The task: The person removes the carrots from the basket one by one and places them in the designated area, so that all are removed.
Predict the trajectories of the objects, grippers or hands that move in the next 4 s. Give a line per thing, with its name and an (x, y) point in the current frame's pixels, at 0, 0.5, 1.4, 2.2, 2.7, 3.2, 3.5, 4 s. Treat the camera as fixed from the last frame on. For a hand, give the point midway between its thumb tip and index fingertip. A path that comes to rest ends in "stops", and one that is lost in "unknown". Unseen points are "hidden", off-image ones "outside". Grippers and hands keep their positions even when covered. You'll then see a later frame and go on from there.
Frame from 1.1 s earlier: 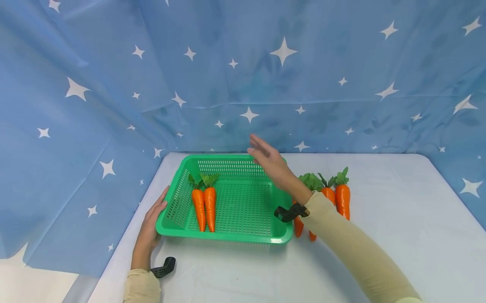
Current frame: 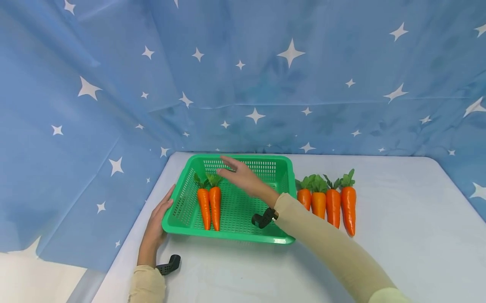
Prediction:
right hand: (221, 164) (215, 177) (215, 186) (212, 195) stops

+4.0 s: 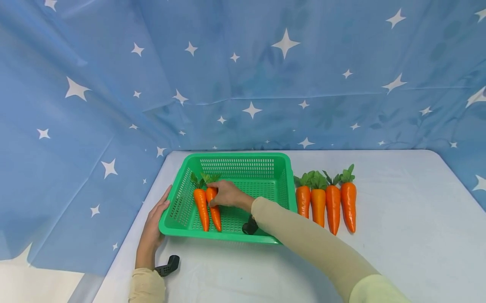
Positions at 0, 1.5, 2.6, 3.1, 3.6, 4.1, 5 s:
orange carrot with green leaves: (213, 206) (211, 198) (218, 188) (227, 185) (241, 183) (256, 181) (286, 180)
right hand: (210, 196) (208, 186) (216, 175) (226, 171) (241, 168) (257, 165) (291, 163)

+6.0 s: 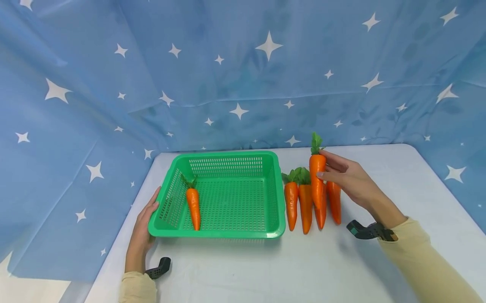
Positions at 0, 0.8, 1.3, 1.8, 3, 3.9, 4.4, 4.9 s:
orange carrot with green leaves: (317, 178) (345, 188) (349, 193) (348, 195) (347, 196) (343, 197) stops
right hand: (323, 162) (353, 171) (356, 178) (352, 182) (353, 178) (348, 156) (328, 150) (309, 141)

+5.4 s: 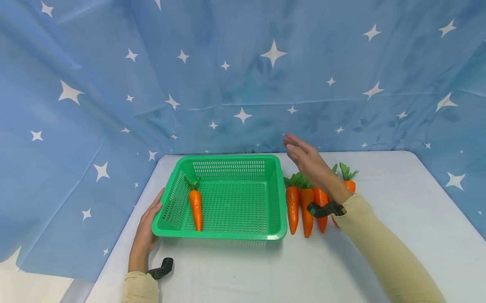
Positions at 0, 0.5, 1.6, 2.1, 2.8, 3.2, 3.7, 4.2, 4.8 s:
right hand: (292, 140) (271, 138) (229, 149) (216, 156) (203, 165) (195, 172) (193, 178) (191, 185) (190, 191)

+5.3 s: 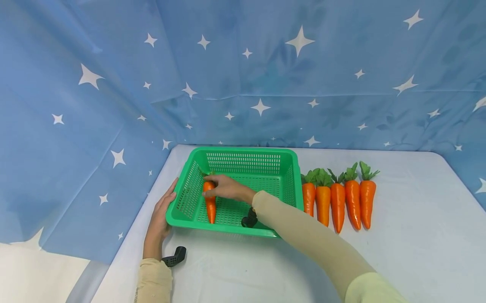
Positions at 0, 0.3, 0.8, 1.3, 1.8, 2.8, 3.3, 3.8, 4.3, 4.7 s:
orange carrot with green leaves: (210, 200) (210, 201) (211, 200) (210, 199) (210, 198) (219, 185) (230, 180) (245, 174) (259, 172) (270, 173)
right hand: (205, 186) (206, 188) (209, 189) (209, 190) (210, 188) (219, 174) (230, 167) (247, 160) (261, 158) (273, 156)

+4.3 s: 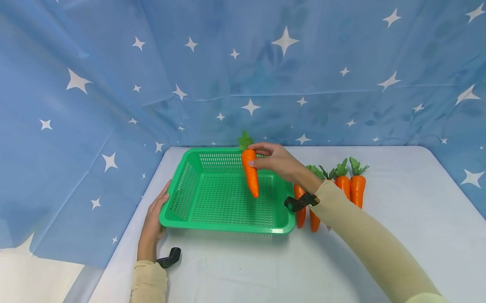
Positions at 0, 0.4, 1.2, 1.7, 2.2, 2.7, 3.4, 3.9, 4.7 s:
orange carrot with green leaves: (251, 171) (261, 171) (288, 172) (305, 173) (324, 174) (346, 180) (376, 191) (381, 196) (371, 196)
right hand: (252, 157) (263, 155) (292, 154) (311, 154) (330, 155) (354, 159) (384, 172) (390, 181) (379, 182)

